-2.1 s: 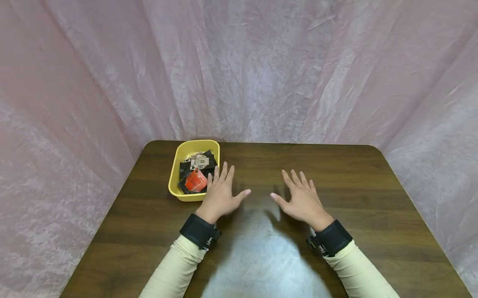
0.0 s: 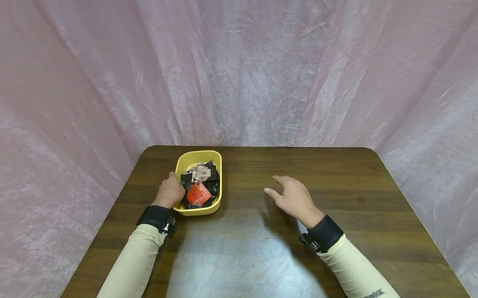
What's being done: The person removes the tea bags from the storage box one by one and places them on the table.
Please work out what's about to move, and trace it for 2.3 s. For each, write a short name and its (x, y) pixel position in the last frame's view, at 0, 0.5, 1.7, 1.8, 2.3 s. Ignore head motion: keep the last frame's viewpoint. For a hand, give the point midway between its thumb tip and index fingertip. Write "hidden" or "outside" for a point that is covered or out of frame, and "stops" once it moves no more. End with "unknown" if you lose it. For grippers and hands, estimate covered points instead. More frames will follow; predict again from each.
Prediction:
yellow plastic storage box: (198, 183) (204, 194) stops
beige and black tea bag: (202, 173) (202, 173) (207, 178) (207, 178) (210, 167)
left hand: (176, 182) (181, 192) stops
right hand: (267, 183) (228, 180) (211, 185) (211, 185) (215, 169)

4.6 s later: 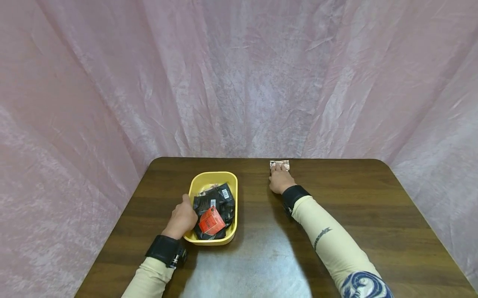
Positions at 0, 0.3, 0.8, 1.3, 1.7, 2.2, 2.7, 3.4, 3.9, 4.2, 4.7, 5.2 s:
red and black tea bag: (211, 223) (211, 223) (211, 223) (211, 223) (211, 223) (209, 223) (208, 222) (208, 221) (208, 219) (210, 213) (223, 189) (264, 170)
right hand: (268, 171) (269, 172) (268, 170) (237, 169) (213, 195) (208, 213) (205, 211) (204, 211) (204, 208) (206, 200) (223, 183) (263, 164)

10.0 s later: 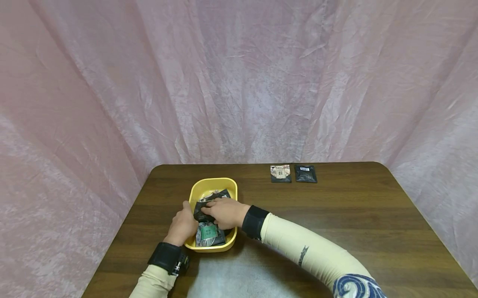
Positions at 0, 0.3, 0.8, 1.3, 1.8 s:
black tea bag with barcode: (205, 211) (204, 212) (204, 213) (205, 208) (209, 201)
right hand: (207, 216) (205, 215) (206, 214) (207, 213) (216, 200)

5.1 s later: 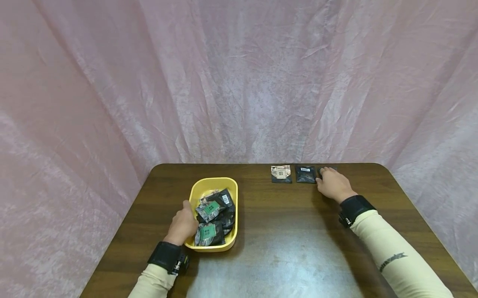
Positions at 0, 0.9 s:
right hand: (315, 175) (233, 180)

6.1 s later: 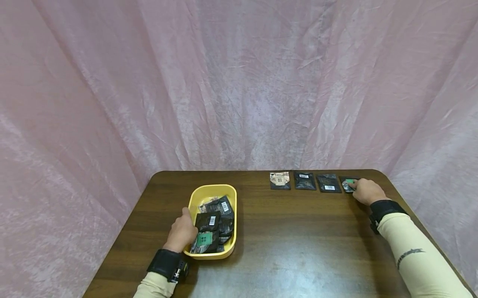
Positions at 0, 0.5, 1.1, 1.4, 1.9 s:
right hand: (351, 188) (350, 187) (351, 186) (351, 186) (337, 182)

